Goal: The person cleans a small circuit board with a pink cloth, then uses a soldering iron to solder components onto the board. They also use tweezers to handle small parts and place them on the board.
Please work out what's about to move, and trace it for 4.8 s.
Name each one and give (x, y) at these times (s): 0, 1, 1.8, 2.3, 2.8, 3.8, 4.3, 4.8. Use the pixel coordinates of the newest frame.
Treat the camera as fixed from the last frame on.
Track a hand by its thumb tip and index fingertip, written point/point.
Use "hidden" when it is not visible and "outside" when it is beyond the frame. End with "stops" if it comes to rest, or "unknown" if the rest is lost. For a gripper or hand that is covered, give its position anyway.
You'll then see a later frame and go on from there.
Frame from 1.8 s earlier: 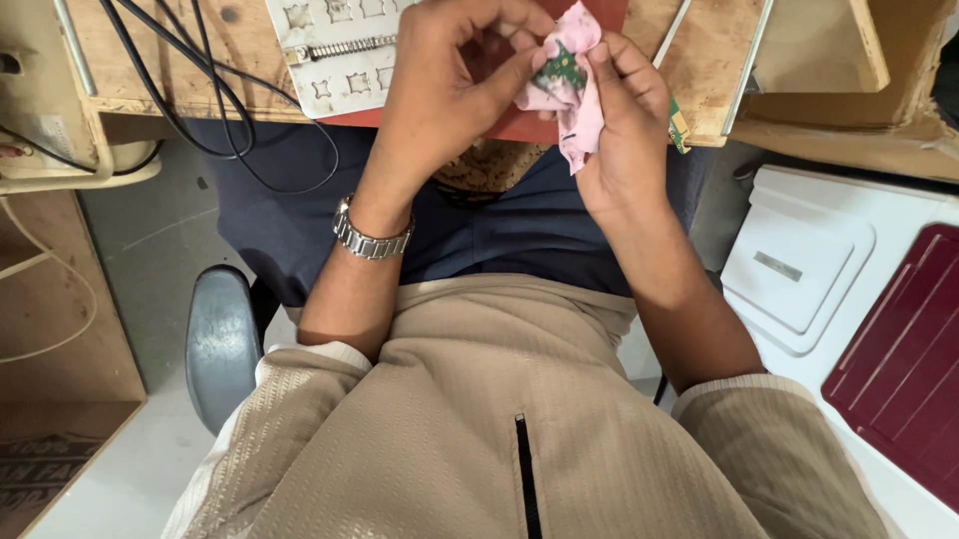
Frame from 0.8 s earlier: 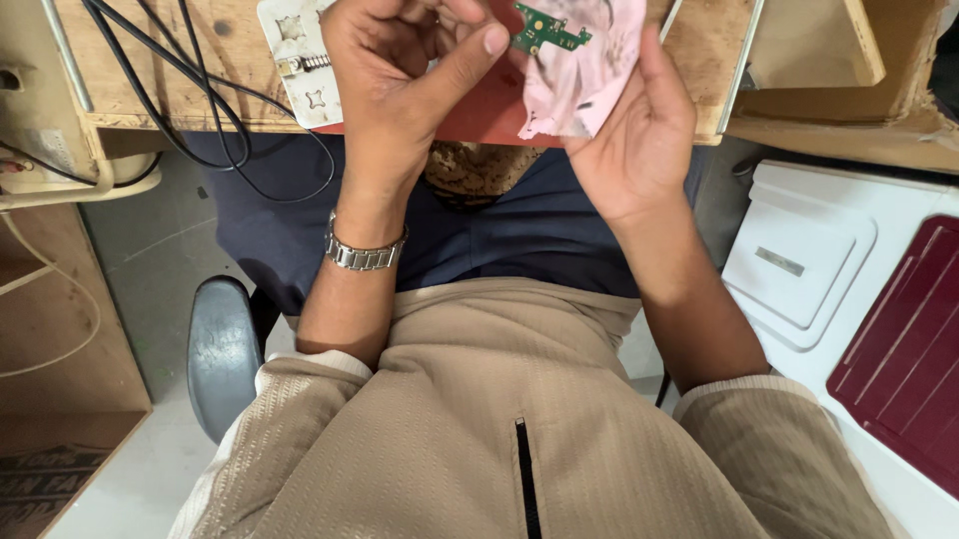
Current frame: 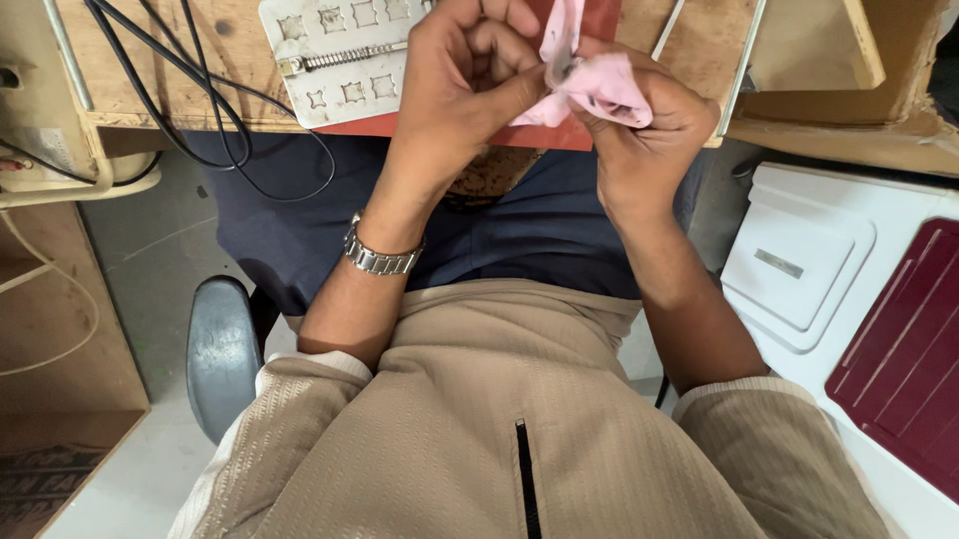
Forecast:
pink cloth: (587, 82) (591, 70) (565, 77) (583, 93) (572, 93) (579, 95) (569, 87) (571, 92)
small dark green circuit board: hidden hidden hidden hidden hidden (583, 86) (569, 66) (561, 73)
left hand: (557, 66)/(537, 26) (560, 87)/(557, 67) (546, 77)/(553, 68) (573, 111)/(562, 107) (558, 88)/(558, 81) (563, 104)/(573, 45) (569, 91)/(572, 41) (553, 51)/(536, 53)
right hand: (570, 96)/(586, 80) (571, 80)/(565, 74) (566, 94)/(567, 103) (594, 79)/(601, 96) (565, 95)/(595, 112) (596, 65)/(589, 69) (600, 67)/(591, 71) (582, 80)/(578, 83)

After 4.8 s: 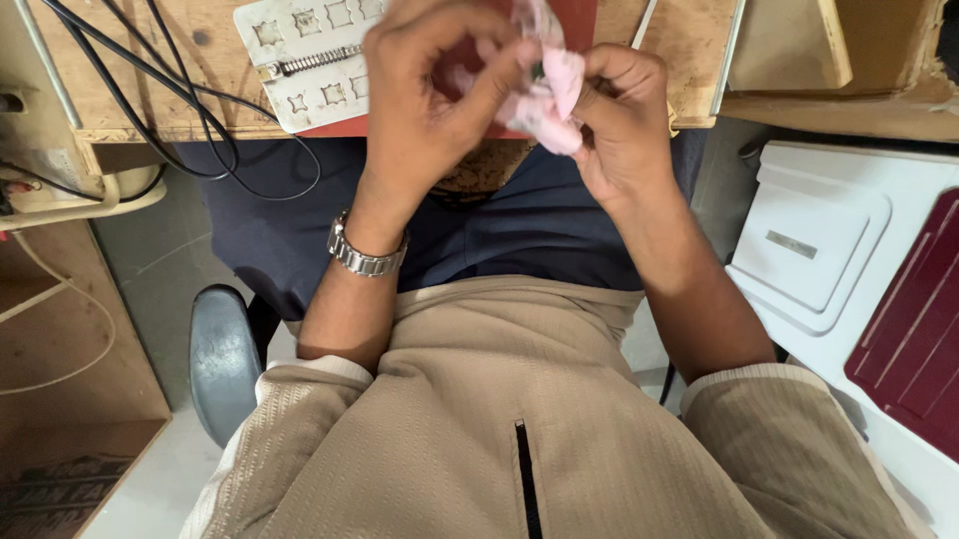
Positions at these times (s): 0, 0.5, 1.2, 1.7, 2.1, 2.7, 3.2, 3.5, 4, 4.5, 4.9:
pink cloth: (548, 87) (619, 38) hidden hidden hidden outside (472, 90) (490, 53) (474, 89) hidden hidden
small dark green circuit board: (536, 69) (528, 59) (507, 66) (574, 16) outside outside outside outside outside outside outside
metal spring-loaded circuit board holder: (312, 61) (312, 61) (312, 61) (327, 63) (336, 55) (311, 51) (272, 64) (284, 63) (292, 57) (295, 56) (305, 58)
left hand: (525, 47)/(507, 50) (506, 21)/(495, 53) (495, 31)/(477, 52) (421, 17)/(386, 22) (387, 57)/(369, 39) (380, 42)/(365, 35) (369, 29)/(355, 42) (377, 26)/(360, 37) (361, 36)/(355, 30) (358, 43)/(351, 28) (373, 54)/(362, 39)
right hand: (561, 74)/(557, 77) (669, 20)/(672, 10) (529, 92)/(525, 51) (596, 19)/outside outside (601, 6)/outside (506, 125)/(465, 82) (520, 47)/(492, 31) (520, 138)/(486, 101) outside outside

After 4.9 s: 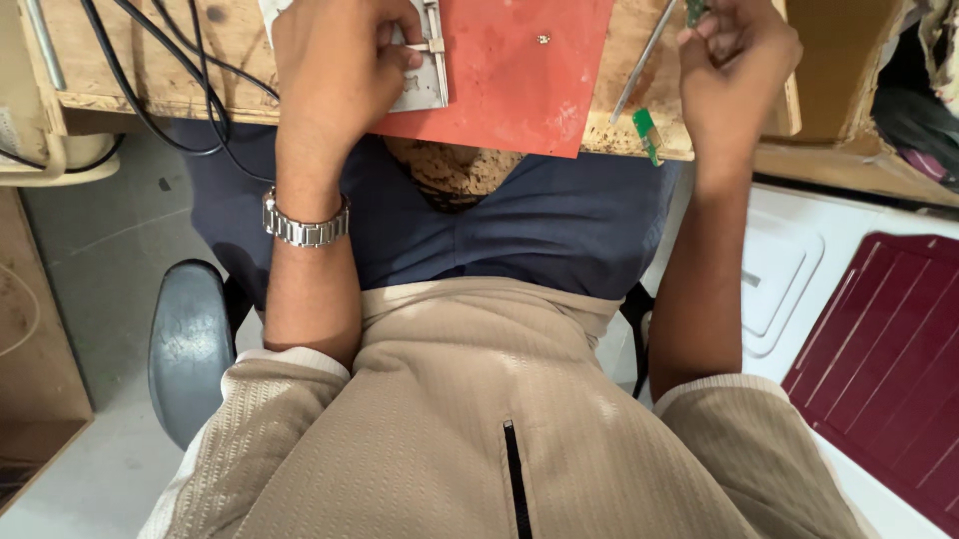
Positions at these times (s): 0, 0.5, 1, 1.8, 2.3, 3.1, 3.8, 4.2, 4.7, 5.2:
small dark green circuit board: (695, 10) (498, 64) (502, 64) (494, 71) stops
metal spring-loaded circuit board holder: (378, 51) (382, 61) (388, 69) (398, 67) (356, 72) (406, 69) (414, 72) (386, 82) stops
tiny metal connector: (542, 39) (542, 39) (542, 39) (542, 39) (542, 39) (542, 39) (563, 64) (578, 80) (570, 148) (546, 197)
left hand: (410, 55)/(405, 40) (413, 69)/(413, 50) (426, 80)/(423, 58) (435, 76)/(427, 64) (363, 66)/(365, 58) (444, 73)/(436, 70) (455, 87)/(442, 63) (529, 92)/(520, 63) (559, 151)/(562, 117) (535, 201)/(547, 159)
right hand: (692, 38)/(698, 11) (540, 88)/(521, 67) (537, 82)/(534, 66) (613, 37)/(611, 34) (631, 30)/(628, 41) (620, 31)/(614, 47) (556, 47)/(556, 37) (595, 80)/(582, 85) (588, 138)/(571, 145) (570, 185)/(553, 190)

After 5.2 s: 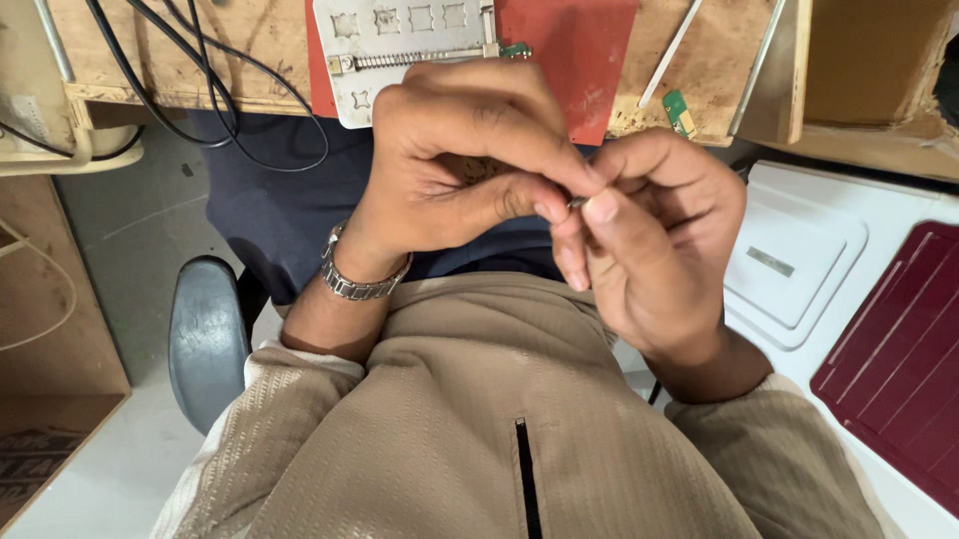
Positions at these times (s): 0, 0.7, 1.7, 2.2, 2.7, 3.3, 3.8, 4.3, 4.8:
tiny metal connector: (577, 202) (589, 199) (528, 46) outside hidden hidden hidden (535, 55) (537, 54)
blue-handled soldering iron: hidden hidden hidden hidden hidden (842, 41) (667, 128) (634, 148) (633, 126)
left hand: (566, 214)/(581, 167) (566, 190)/(564, 177) (520, 61)/(510, 48) (370, 10)/outside (460, 11)/(456, 1) (549, 83)/(557, 54) (518, 76)/(549, 45) (514, 64)/(518, 51) (529, 60)/(527, 49)
right hand: (605, 193)/(585, 196) (611, 204)/(601, 188) (525, 64)/(533, 56) (376, 6)/(381, 1) outside (848, 119)/(876, 107) (688, 140)/(705, 155) (652, 160)/(669, 157) (651, 134)/(666, 137)

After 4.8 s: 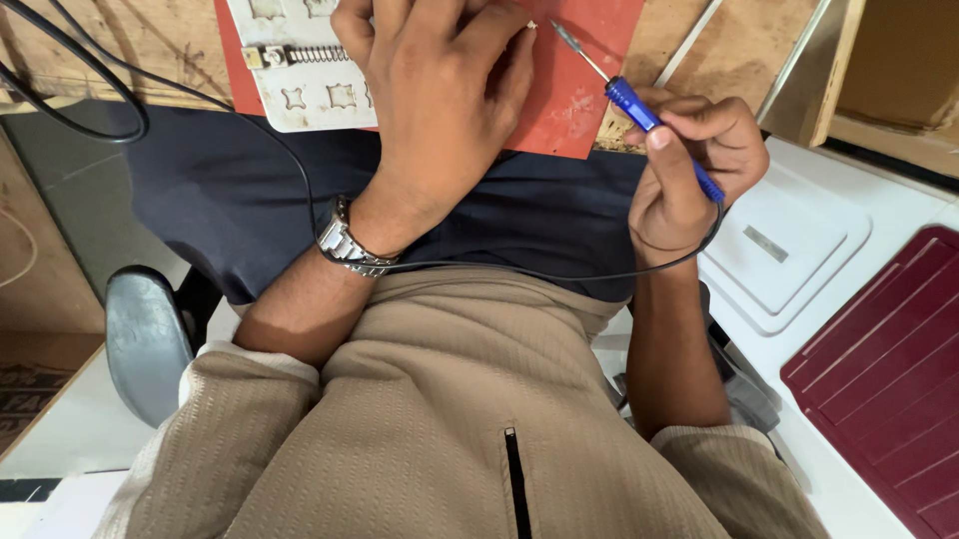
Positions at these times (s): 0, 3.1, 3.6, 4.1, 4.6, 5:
blue-handled soldering iron: (640, 114) (901, 135) (739, 118) (694, 115) (650, 114) (641, 128)
metal tweezers: (689, 40) hidden (539, 155) (463, 95) (474, 44) (444, 49)
left hand: (521, 32)/(518, 18) (724, 47)/(706, 38) (528, 69)/(526, 51) (446, 75)/(412, 30) (423, 31)/outside (436, 40)/(388, 13)
right hand: (660, 126)/(677, 130) (906, 191)/(892, 180) (762, 141)/(763, 116) (705, 128)/(716, 124) (658, 121)/(671, 122) (642, 125)/(666, 132)

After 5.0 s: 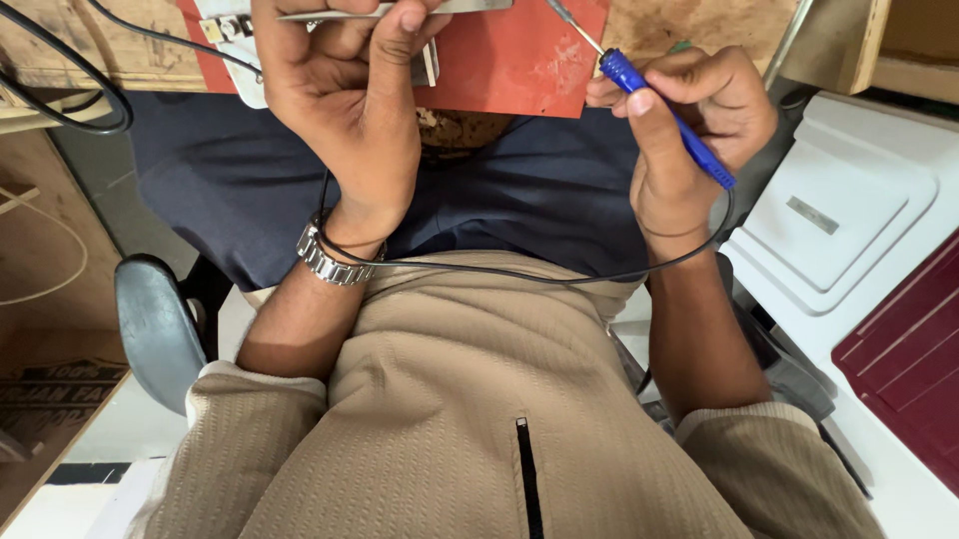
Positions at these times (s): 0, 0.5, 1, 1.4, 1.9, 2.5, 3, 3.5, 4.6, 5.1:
blue-handled soldering iron: (637, 87) (635, 89) (618, 92) stops
metal tweezers: (396, 10) (381, 12) (388, 11) (388, 15) (388, 15) (352, 16) (349, 22) (351, 23) hidden (367, 24)
right hand: (638, 83)/(666, 90) (641, 87)/(665, 91) (624, 83)/(647, 98) (620, 81)/(644, 93) (620, 83)/(642, 95) (625, 80)/(648, 93) (622, 81)/(645, 94) (626, 85)/(647, 97) (628, 79)/(650, 91) (623, 82)/(644, 97)

